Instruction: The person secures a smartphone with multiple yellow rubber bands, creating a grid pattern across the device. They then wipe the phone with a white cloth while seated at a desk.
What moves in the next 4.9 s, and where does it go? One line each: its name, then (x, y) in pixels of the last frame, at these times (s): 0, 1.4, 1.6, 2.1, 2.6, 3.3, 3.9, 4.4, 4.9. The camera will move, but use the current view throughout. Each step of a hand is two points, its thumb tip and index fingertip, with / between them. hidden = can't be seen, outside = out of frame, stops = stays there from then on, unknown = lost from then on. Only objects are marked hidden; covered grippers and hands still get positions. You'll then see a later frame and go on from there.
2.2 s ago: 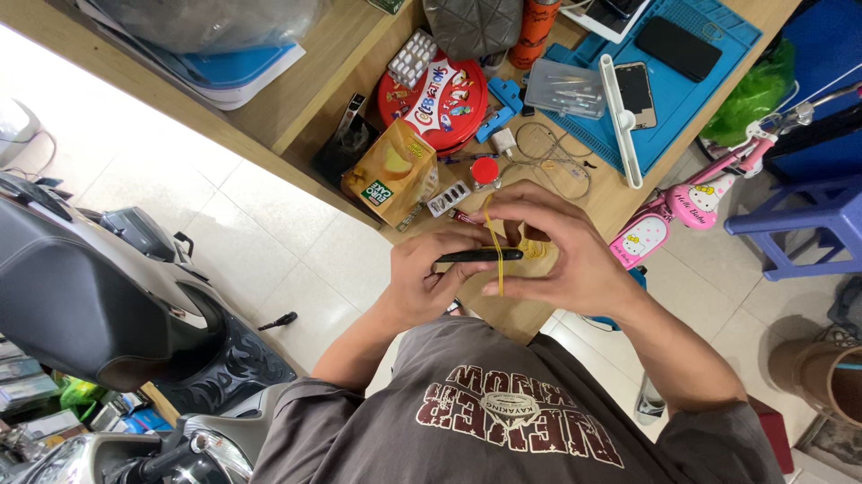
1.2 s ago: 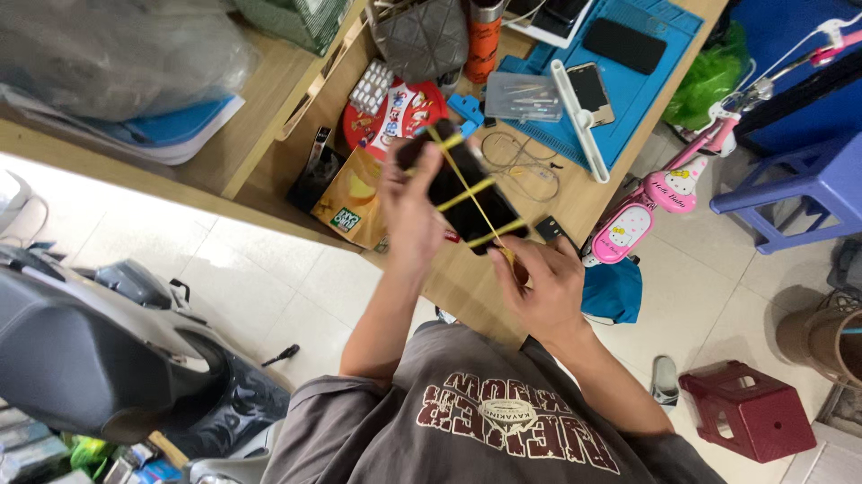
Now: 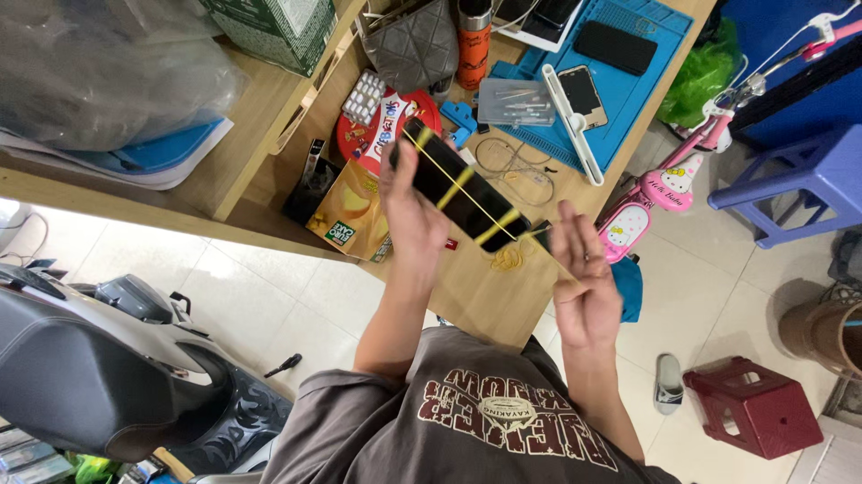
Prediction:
black smartphone: (458, 186) (498, 342) (502, 344) (496, 325) (464, 268) (429, 284) (400, 322) (405, 312) (405, 313)
yellow rubber band: (528, 238) (511, 341) (512, 348) (510, 331) (472, 268) (443, 280) (379, 305) (384, 297) (382, 298)
left hand: (405, 151)/(413, 140) (508, 317)/(503, 303) (509, 320)/(501, 309) (495, 293)/(486, 285) (420, 236)/(420, 231) (443, 309)/(432, 278) (400, 313)/(393, 298) (403, 299)/(400, 286) (402, 300)/(398, 288)
right hand: (584, 270)/(573, 216) (522, 329)/(523, 316) (524, 326)/(527, 320) (512, 297)/(512, 283) (513, 316)/(512, 310) (507, 305)/(498, 288) (524, 257)/(528, 256) (497, 261)/(499, 254) (495, 268)/(491, 260)

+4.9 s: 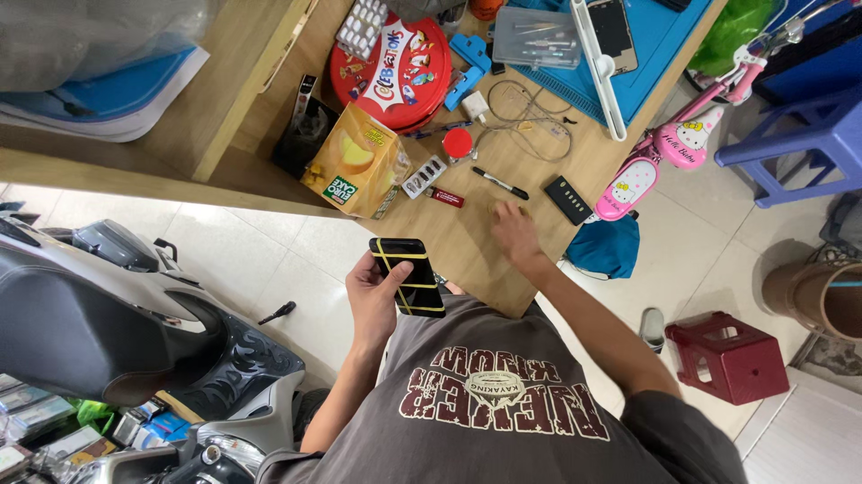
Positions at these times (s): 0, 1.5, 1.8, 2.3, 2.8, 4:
black smartphone: (409, 277) (459, 264) (467, 269) (475, 259) (444, 222) (436, 143)
yellow rubber band: (385, 261) (451, 263) (451, 265) (453, 261) (422, 233) (422, 163)
yellow rubber band: hidden (504, 253) (507, 248) (493, 254) (460, 221) (531, 204)
left hand: (406, 263)/(402, 250) (477, 267)/(467, 245) (479, 265)/(468, 243) (479, 264)/(471, 248) (427, 199)/(417, 184) (371, 105)/(385, 94)
right hand: (499, 225)/(495, 216) (491, 265)/(492, 242) (497, 253)/(498, 240) (483, 294)/(480, 227) (487, 264)/(500, 241) (597, 255)/(588, 256)

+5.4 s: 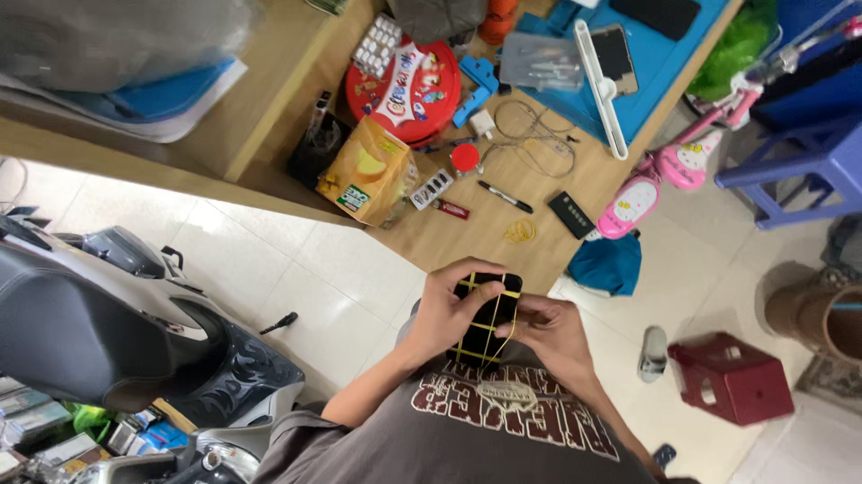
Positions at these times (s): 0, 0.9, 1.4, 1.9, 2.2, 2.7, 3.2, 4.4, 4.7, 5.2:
black smartphone: (485, 317) (495, 329) (487, 335) (441, 371) (412, 360) (420, 337) (425, 377) (426, 349) (429, 352) (433, 354)
yellow rubber band: (465, 323) (478, 298) (470, 302) (430, 392) (396, 383) (395, 339) hidden hidden hidden hidden
yellow rubber band: (509, 327) (503, 330) (494, 338) (451, 364) (418, 359) (440, 335) hidden (412, 354) (416, 357) (420, 360)
left hand: (497, 285)/(501, 271) (498, 303)/(496, 286) (485, 307)/(477, 296) (412, 341)/(410, 334) (374, 333)/(372, 326) (414, 338)/(403, 328) (421, 412)/(418, 402) (398, 307)/(404, 298) (400, 307)/(407, 302) (403, 311)/(409, 305)
right hand: (498, 332)/(496, 311) (518, 318)/(524, 305) (499, 309)/(500, 296) (461, 334)/(452, 324) (438, 332)/(429, 318) (445, 349)/(433, 323) (454, 410)/(441, 403) (528, 249)/(531, 247) (529, 244)/(532, 239) (536, 223)/(543, 225)

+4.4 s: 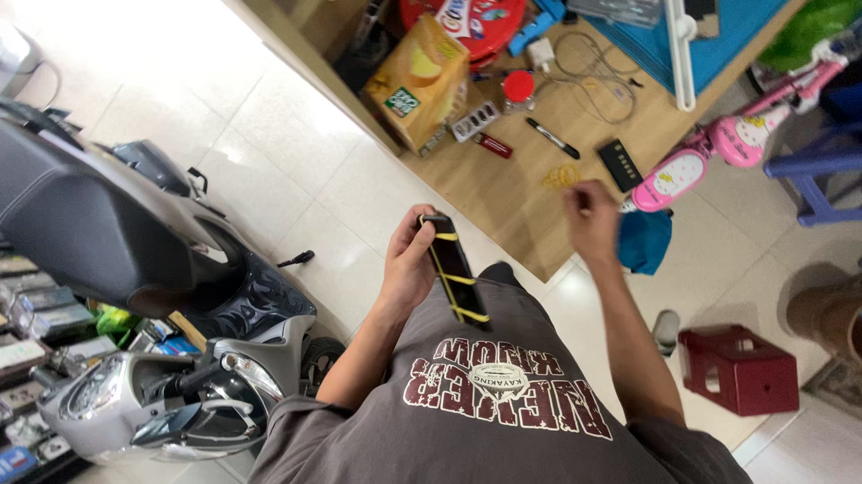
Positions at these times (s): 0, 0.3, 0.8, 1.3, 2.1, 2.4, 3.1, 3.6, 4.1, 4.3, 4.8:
black smartphone: (455, 272) (456, 278) (460, 279) (466, 282) (474, 275) (476, 268) (504, 260) (491, 210) (494, 190) (466, 145) (524, 149)
yellow rubber band: (440, 276) (442, 281) (446, 284) (452, 288) (454, 276) (453, 267) (479, 259) (473, 229) (477, 208) (451, 163) (506, 165)
yellow rubber band: hidden hidden hidden hidden (591, 182) (559, 232) (523, 251) (501, 205) (505, 186) (547, 223) (606, 234)
left hand: (431, 225)/(438, 219) (431, 229)/(439, 226) (435, 232)/(441, 228) (442, 235)/(449, 231) (468, 255)/(464, 245) (483, 272)/(471, 258) (510, 261)/(495, 246) (459, 174)/(457, 167) (460, 136)/(473, 128) (431, 92)/(442, 86) (479, 95)/(484, 82)
right hand: (567, 192)/(571, 191) (565, 193)/(569, 189) (575, 174)/(582, 177) (571, 178)/(582, 173) (596, 186)/(602, 167) (556, 237)/(572, 221) (497, 300)/(504, 228) (533, 262)/(545, 244) (543, 253)/(571, 218) (582, 275)/(589, 261) (685, 282)/(684, 280)

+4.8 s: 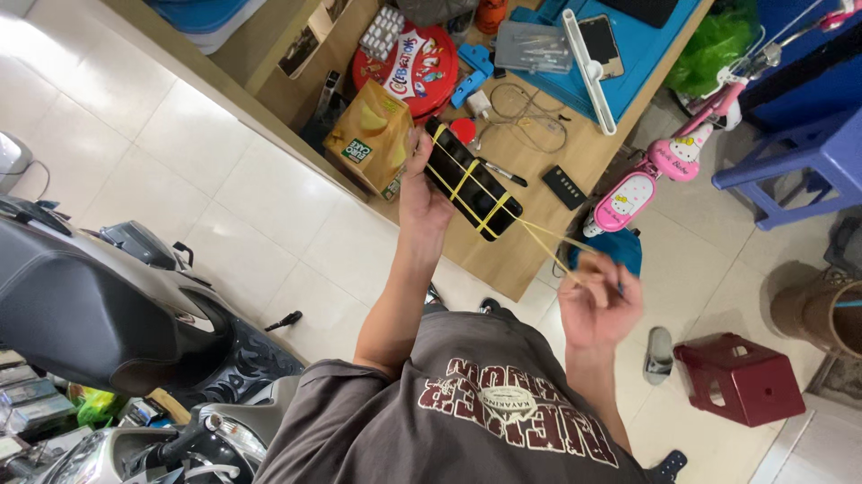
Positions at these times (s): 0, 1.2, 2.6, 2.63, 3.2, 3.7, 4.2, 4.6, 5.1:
black smartphone: (467, 180) (502, 332) (221, 304) (212, 303) (1, 160) outside outside outside outside
yellow rubber band: (454, 195) (484, 305) (183, 295) (173, 295) outside outside outside outside outside
yellow rubber band: (545, 242) (524, 331) (238, 300) (228, 298) (6, 150) outside outside outside outside
left hand: (421, 139)/(425, 130) (512, 304)/(513, 294) (187, 284)/(192, 285) (176, 283)/(182, 285) outside outside outside outside outside
right hand: (618, 274)/(616, 271) (517, 320)/(515, 299) (215, 274)/(220, 270) (205, 272)/(210, 269) outside outside outside outside outside

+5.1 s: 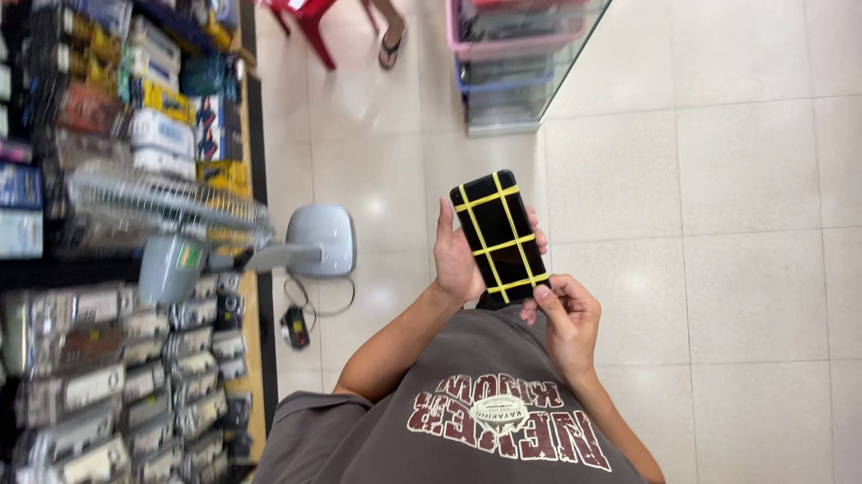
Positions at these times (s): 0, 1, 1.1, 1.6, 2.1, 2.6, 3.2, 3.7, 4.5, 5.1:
black smartphone: (500, 238) outside outside outside outside outside outside outside outside outside
yellow rubber band: (485, 247) outside outside outside outside outside outside outside outside outside
yellow rubber band: (515, 234) outside outside outside outside outside outside outside outside outside
left hand: (437, 196)/(524, 202) outside outside outside outside outside outside outside outside outside
right hand: (540, 289)/(534, 291) outside outside outside outside outside outside outside outside outside

